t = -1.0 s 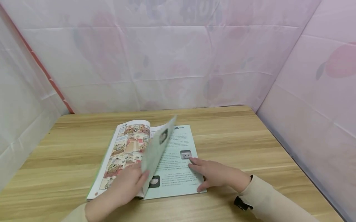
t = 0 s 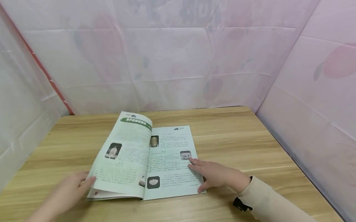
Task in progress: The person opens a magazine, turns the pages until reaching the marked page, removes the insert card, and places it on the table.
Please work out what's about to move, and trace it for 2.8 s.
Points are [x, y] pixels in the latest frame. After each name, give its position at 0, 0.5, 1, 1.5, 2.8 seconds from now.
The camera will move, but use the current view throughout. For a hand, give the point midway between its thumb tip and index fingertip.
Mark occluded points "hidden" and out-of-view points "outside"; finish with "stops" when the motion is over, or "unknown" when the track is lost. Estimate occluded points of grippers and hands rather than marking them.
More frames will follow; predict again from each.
left hand: [98, 179] [100, 187] [107, 179] [155, 182] [159, 171]

